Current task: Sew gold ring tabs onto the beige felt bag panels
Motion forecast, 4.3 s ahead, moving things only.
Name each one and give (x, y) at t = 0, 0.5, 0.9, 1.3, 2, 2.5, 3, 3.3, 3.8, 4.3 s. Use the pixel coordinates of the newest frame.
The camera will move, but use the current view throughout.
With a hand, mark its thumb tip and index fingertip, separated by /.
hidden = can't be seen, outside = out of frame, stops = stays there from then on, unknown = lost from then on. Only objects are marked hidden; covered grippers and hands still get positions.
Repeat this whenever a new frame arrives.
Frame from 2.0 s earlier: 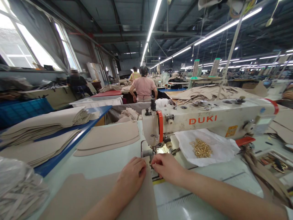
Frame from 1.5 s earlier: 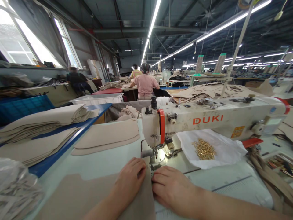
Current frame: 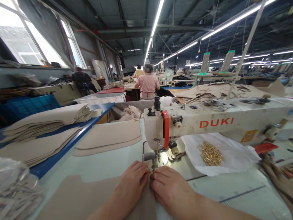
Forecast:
beige felt bag panel: (100, 199) (100, 196) (102, 195) (99, 200) (114, 187) (116, 181) (117, 179) (118, 178) (115, 184) (117, 183)
left hand: (147, 171)/(150, 178) (149, 169)/(152, 175) (149, 169)/(152, 174) (148, 171)/(153, 174) (158, 163)/(162, 166) (157, 159)/(161, 161) (156, 158)/(161, 160) (156, 158)/(160, 161) (155, 164)/(160, 160) (155, 166)/(160, 162)
right hand: (151, 192)/(151, 190) (150, 201)/(152, 199) (151, 199)/(152, 197) (152, 187)/(150, 183) (161, 178)/(162, 177) (162, 172)/(160, 170) (161, 171)/(161, 170) (161, 171)/(161, 170) (160, 181)/(162, 180) (161, 183)/(163, 181)

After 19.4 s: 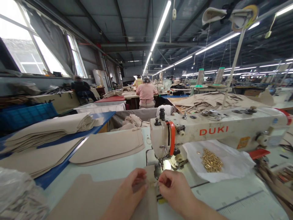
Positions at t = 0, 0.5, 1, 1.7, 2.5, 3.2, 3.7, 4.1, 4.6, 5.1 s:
beige felt bag panel: (104, 198) (103, 211) (104, 217) (108, 212) (110, 204) (111, 204) (111, 205) (111, 207) (115, 204) (125, 189)
small beige fabric tab: (157, 182) (154, 180) (155, 176) hidden hidden hidden hidden hidden hidden hidden
left hand: (144, 186)/(146, 177) (146, 191)/(148, 182) (152, 182)/(156, 188) (152, 183)/(156, 188) (153, 181)/(157, 188) (154, 180)/(157, 186) (156, 180)/(158, 186) (155, 181)/(159, 185) (158, 177)/(162, 182) (162, 169)/(165, 174)
right hand: (161, 187)/(160, 189) (155, 183)/(158, 185) (154, 182)/(159, 184) (169, 203)/(166, 206) (157, 203)/(157, 198) (158, 204)/(158, 202) (158, 205)/(158, 204) (158, 200)/(157, 196) (161, 196)/(162, 192) (165, 186)/(166, 183)

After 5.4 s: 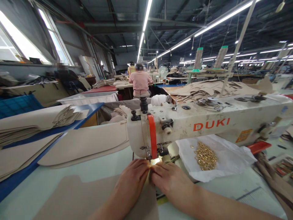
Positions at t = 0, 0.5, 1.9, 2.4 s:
beige felt bag panel: (99, 197) (99, 192) (98, 192) (102, 184)
left hand: (148, 168)/(153, 171) (148, 164)/(152, 168) (139, 179)/(151, 171) (139, 176)/(149, 169)
right hand: (152, 185)/(153, 183) (153, 182)/(153, 180) (150, 193)/(153, 191) (150, 188)/(153, 186)

